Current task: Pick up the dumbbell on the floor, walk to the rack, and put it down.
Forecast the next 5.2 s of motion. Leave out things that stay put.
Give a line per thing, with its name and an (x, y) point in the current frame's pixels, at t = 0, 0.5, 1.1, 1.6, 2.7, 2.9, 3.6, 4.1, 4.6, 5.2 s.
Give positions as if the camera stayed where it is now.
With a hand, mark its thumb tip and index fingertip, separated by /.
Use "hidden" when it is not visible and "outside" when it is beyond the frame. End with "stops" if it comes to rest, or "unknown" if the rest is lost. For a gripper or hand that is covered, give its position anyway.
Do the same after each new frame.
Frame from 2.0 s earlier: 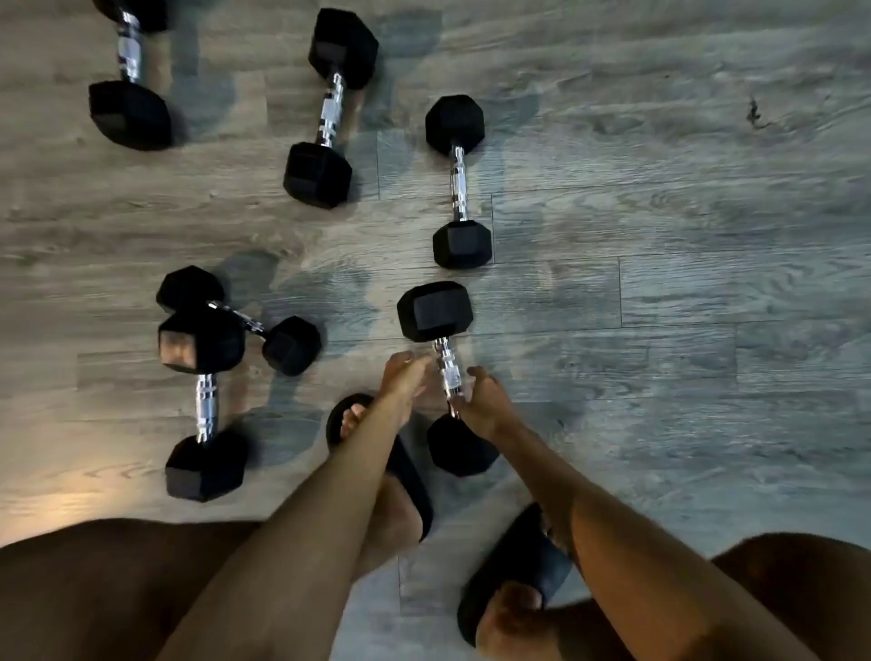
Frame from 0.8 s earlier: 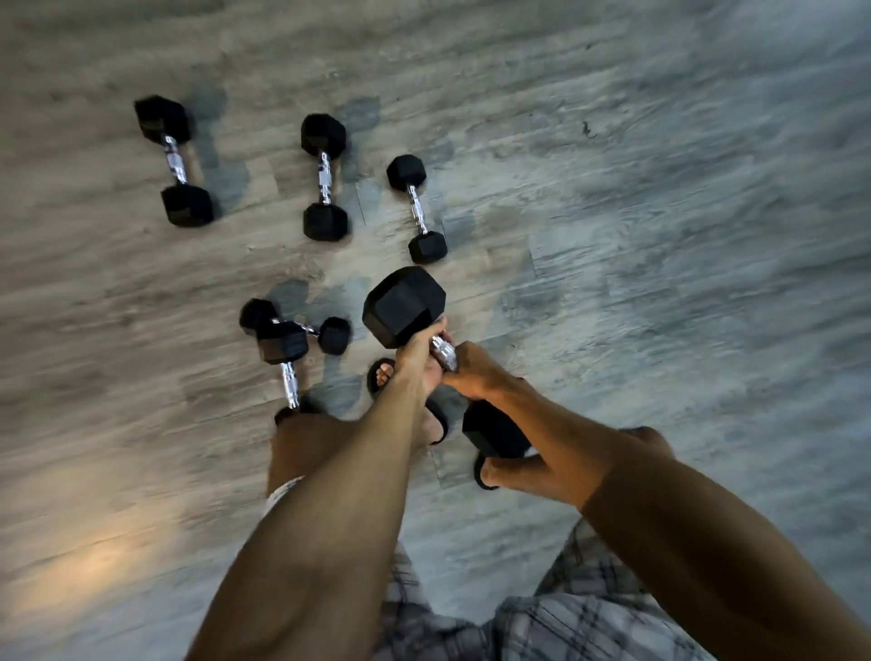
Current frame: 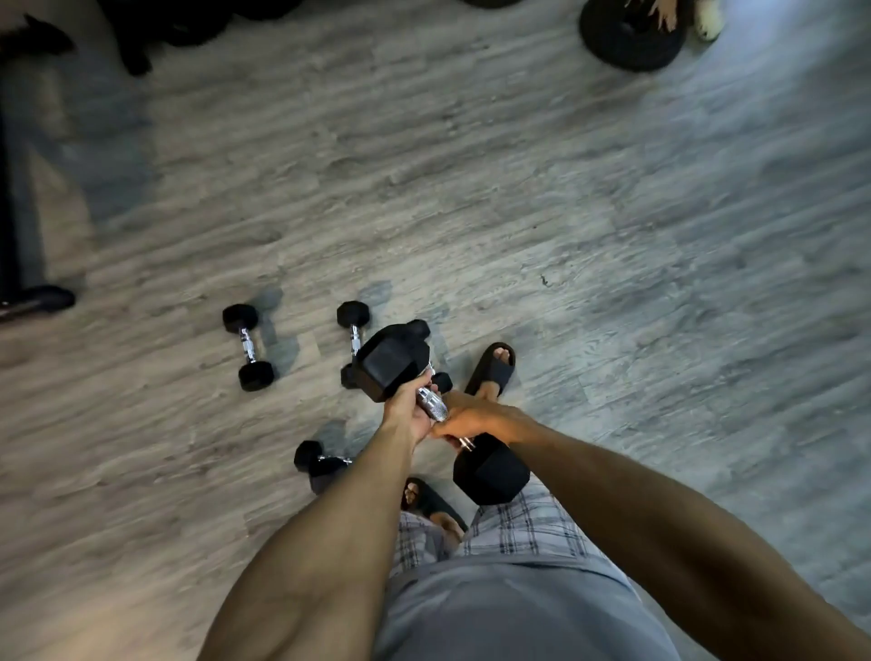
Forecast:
large black hex dumbbell: (440, 413) (491, 261) (495, 104) outside outside outside outside outside outside outside
left hand: (435, 375)/(430, 376) (486, 225)/(485, 221) (489, 73)/(487, 66) outside outside outside outside outside outside outside
right hand: (438, 435)/(442, 435) (495, 270)/(496, 267) (496, 106)/(498, 101) outside outside outside outside outside outside outside

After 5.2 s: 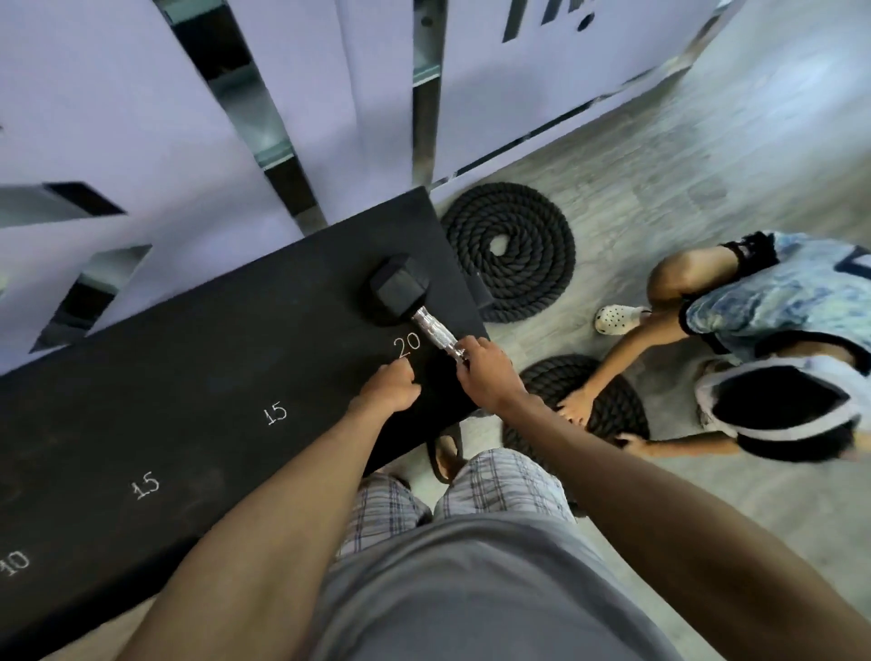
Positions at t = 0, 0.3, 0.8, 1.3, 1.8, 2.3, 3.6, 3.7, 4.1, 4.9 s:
left hand: (416, 386)/(410, 379) (421, 451)/(418, 442) (494, 631)/(491, 614) outside outside outside outside outside outside outside
right hand: (462, 363)/(462, 350) (477, 464)/(478, 457) outside outside outside outside outside outside outside outside

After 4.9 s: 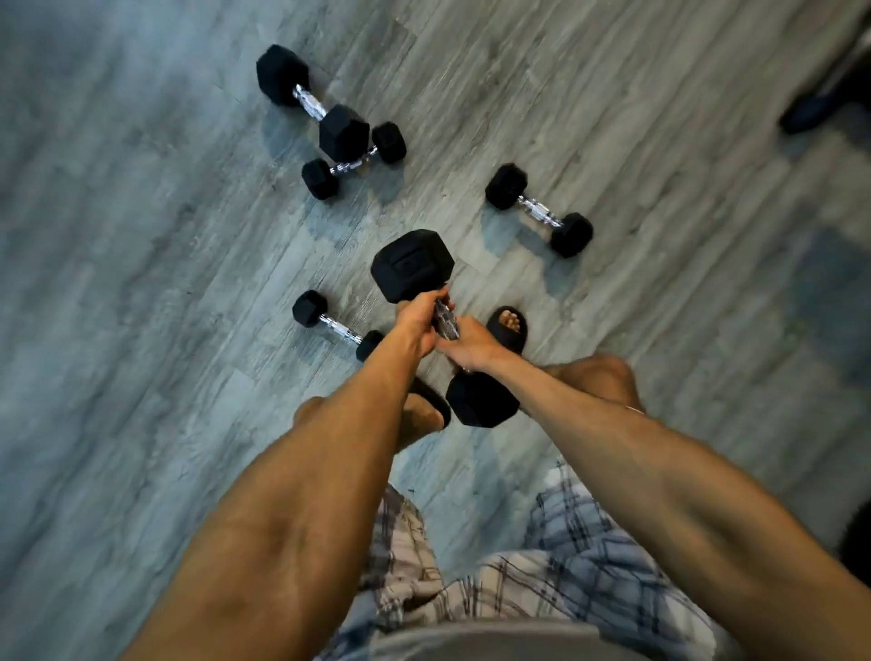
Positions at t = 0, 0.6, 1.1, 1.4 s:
medium black hex dumbbell: (446, 327) (510, 465) outside outside
left hand: (450, 293)/(445, 293) (544, 421)/(549, 422) (665, 642)/(669, 653) outside
right hand: (436, 345)/(441, 350) (489, 481)/(489, 497) outside outside

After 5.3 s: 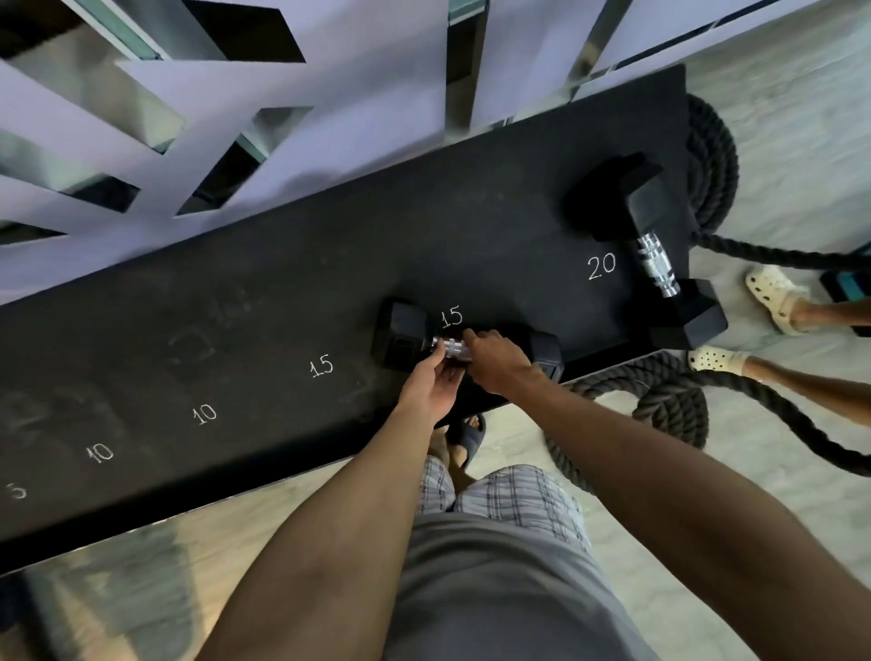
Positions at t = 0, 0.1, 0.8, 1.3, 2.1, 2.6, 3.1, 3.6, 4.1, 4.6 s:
left hand: (449, 344)/(459, 343) (453, 357)/(461, 359) (451, 474)/(449, 474) (451, 556)/(447, 560) outside outside outside outside outside outside

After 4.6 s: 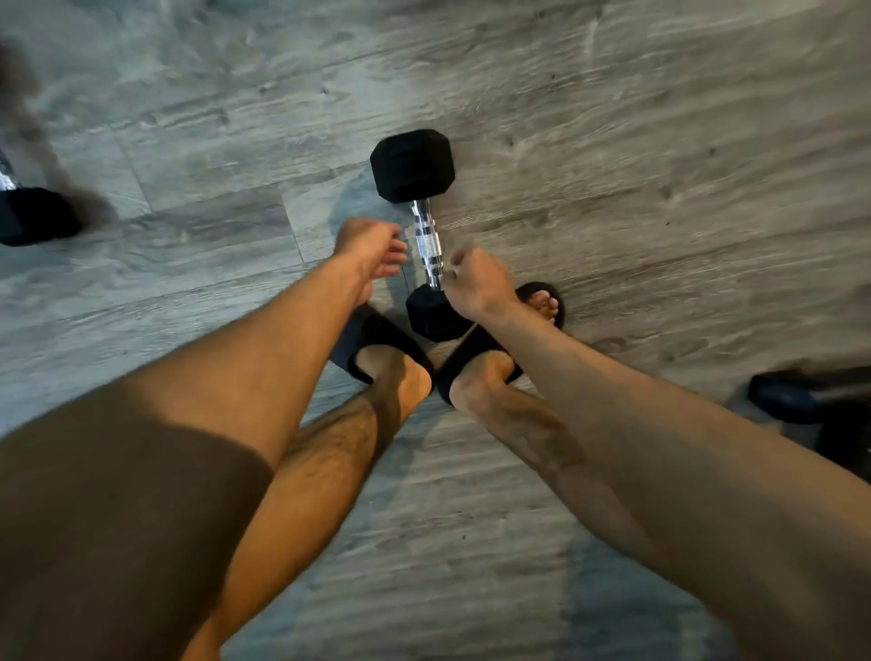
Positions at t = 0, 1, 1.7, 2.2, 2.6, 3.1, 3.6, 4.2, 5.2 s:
medium black hex dumbbell: (427, 243) (380, 316) hidden hidden hidden outside outside outside outside
left hand: (395, 233)/(402, 238) (359, 266)/(363, 267) unknown
right hand: (450, 272)/(454, 270) (396, 349)/(396, 316) unknown

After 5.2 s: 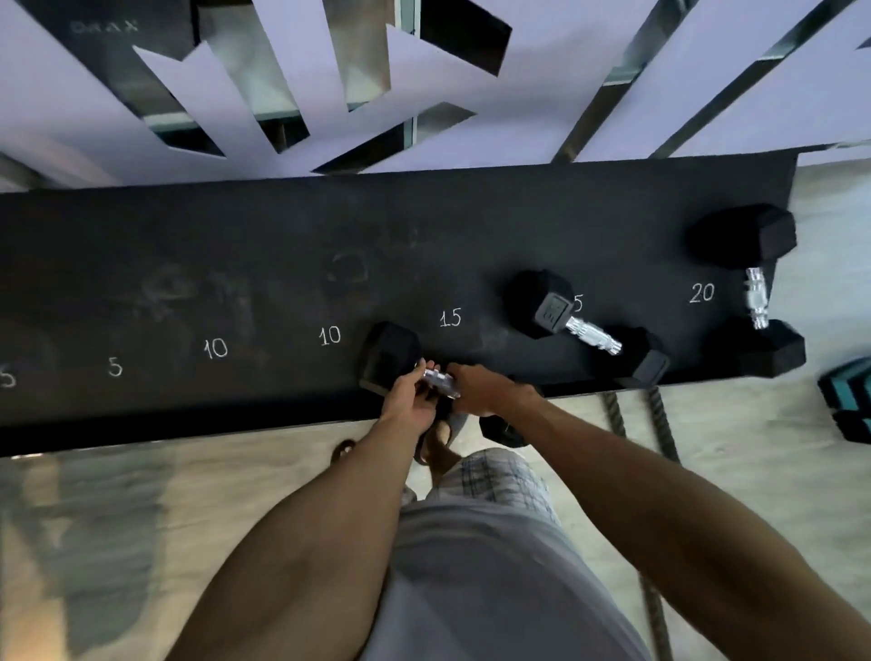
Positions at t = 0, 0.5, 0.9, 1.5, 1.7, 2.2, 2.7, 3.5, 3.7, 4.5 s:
medium black hex dumbbell: (446, 386) (463, 364) (464, 365) (471, 369) (471, 369) (471, 369) hidden hidden hidden hidden
left hand: (430, 364)/(436, 365) (445, 351)/(447, 347) (450, 361)/(451, 354) (456, 404)/(457, 414) (456, 441)/(455, 443) (440, 625)/(437, 615) outside outside outside outside
right hand: (455, 405)/(452, 384) (485, 372)/(468, 360) (486, 373)/(472, 361) (510, 413)/(510, 403) (496, 504)/(500, 493) outside outside outside outside outside

